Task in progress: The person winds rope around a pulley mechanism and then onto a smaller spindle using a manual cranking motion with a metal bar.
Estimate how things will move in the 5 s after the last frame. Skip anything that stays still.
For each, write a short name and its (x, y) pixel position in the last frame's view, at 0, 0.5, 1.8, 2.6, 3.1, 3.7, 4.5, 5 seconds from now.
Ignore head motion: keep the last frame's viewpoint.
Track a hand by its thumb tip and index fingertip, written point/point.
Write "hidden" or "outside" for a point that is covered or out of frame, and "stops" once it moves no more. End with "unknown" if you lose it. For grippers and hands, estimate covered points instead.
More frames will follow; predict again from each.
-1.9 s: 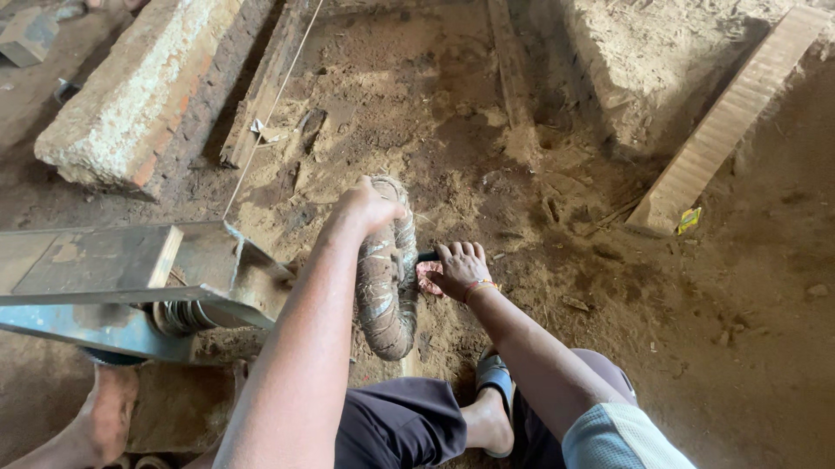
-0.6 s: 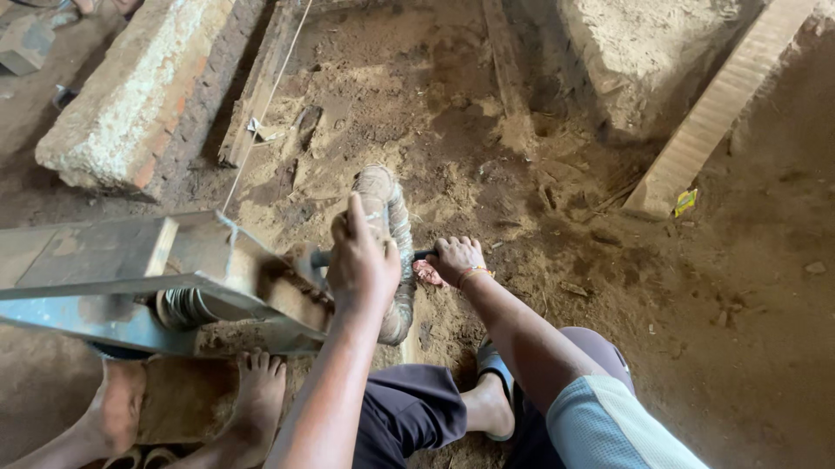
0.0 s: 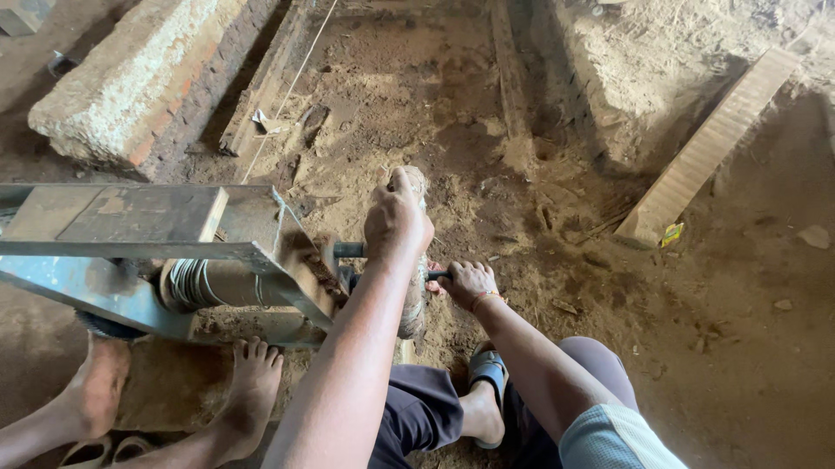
rope-wrapped handwheel with metal crank handle: (408, 255) (409, 255) (411, 257) (417, 251) (424, 247) (423, 247) (516, 257) (604, 345)
left hand: (412, 211)/(390, 168) (412, 211)/(393, 173) (416, 250)/(387, 195) (417, 217)/(392, 174) (429, 210)/(398, 172) (355, 259)/(351, 229) (167, 116)/(148, 106) (380, 72)/(334, 33)
right hand: (439, 280)/(450, 273) (439, 289)/(450, 283) (440, 304)/(452, 294) (438, 316)/(453, 310) (442, 296)/(429, 284) (439, 300)/(431, 296) (557, 309)/(530, 280) (663, 358)/(629, 310)

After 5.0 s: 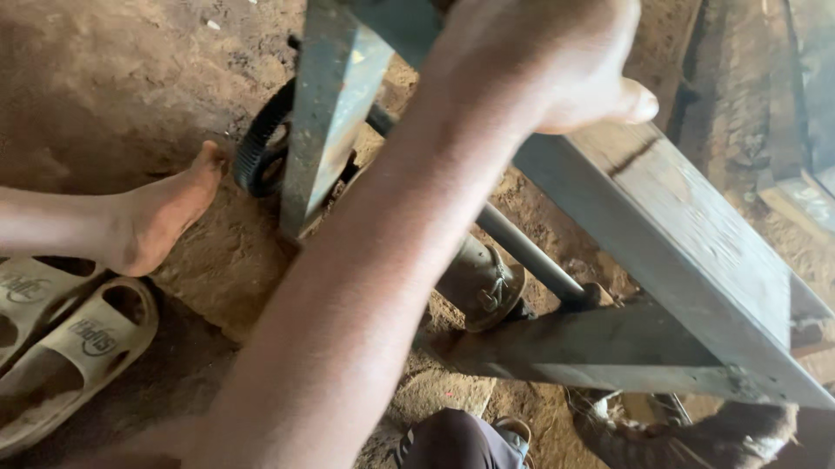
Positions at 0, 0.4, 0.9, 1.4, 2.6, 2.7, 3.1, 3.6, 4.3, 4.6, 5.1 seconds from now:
rope-wrapped handwheel with metal crank handle: (678, 410) (690, 423) (591, 327) (526, 280) (499, 263) (501, 264) (503, 263) (488, 262) (495, 264) (496, 260) (503, 263)
left hand: (648, 94)/(596, 34) (691, 119)/(618, 88) (409, 107)/(382, 101) (551, 320)/(526, 260) (515, 227)/(505, 178) (516, 225)/(507, 176) (518, 223)/(513, 173) (513, 223)/(503, 170) (521, 214)/(509, 201) (532, 197)/(506, 170) (520, 231)/(517, 180)
right hand: (754, 444)/(708, 381) (742, 445)/(700, 391) (631, 376)/(605, 351) (533, 320)/(507, 314) (518, 262)/(476, 269) (518, 262)/(475, 270) (505, 309)/(511, 319) (504, 326)/(511, 360) (513, 338)/(532, 362) stops

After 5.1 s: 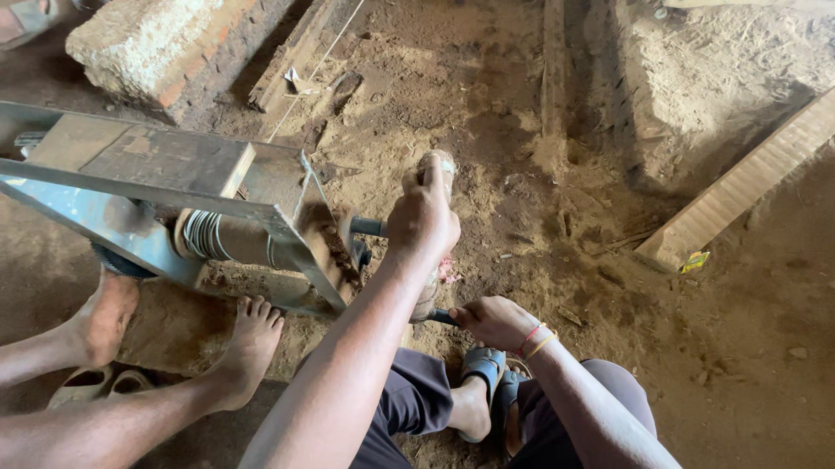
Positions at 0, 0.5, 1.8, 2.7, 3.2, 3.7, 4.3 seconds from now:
left hand: (439, 203)/(426, 152) (440, 195)/(429, 147) (447, 182)/(440, 166) (447, 178)/(435, 149) (446, 178)/(439, 171) (454, 178)/(446, 176) (457, 178)/(445, 176)
right hand: (451, 311)/(472, 330) (454, 316)/(470, 319) (462, 318)/(464, 303) (403, 335)/(399, 285) (391, 322)/(399, 282) (390, 312)/(404, 267) (400, 319)/(402, 276)

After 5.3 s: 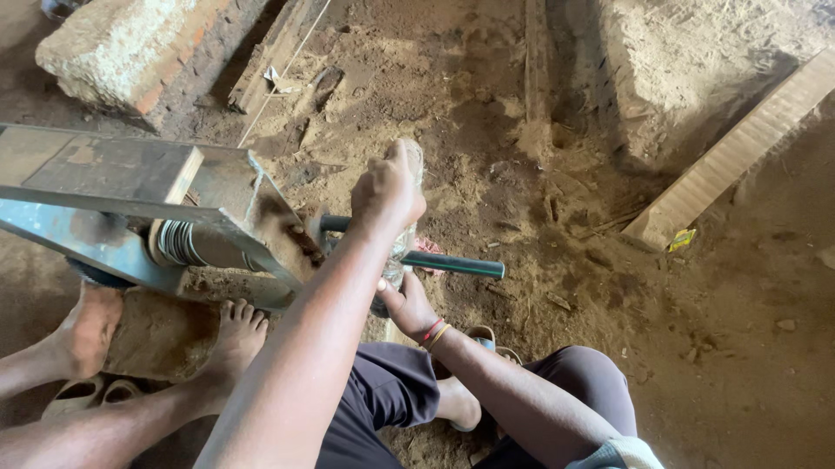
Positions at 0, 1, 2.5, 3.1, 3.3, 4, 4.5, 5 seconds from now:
rope-wrapped handwheel with metal crank handle: (397, 232) (395, 229) (396, 229) (389, 240) (382, 230) (380, 219) (388, 216) (390, 223)
left hand: (401, 195)/(390, 142) (407, 167)/(396, 165) (417, 176)/(408, 166) (464, 158)/(452, 144) (472, 216)/(457, 195) (453, 172)/(448, 169) (465, 161)/(458, 165) (462, 178)/(458, 146)
right hand: (376, 281)/(381, 269) (375, 309)/(390, 263) (383, 305)/(376, 268) (382, 301)/(370, 279) (373, 295)/(368, 278) (411, 263)/(408, 255) (483, 142)/(482, 143) (479, 133)/(480, 140)

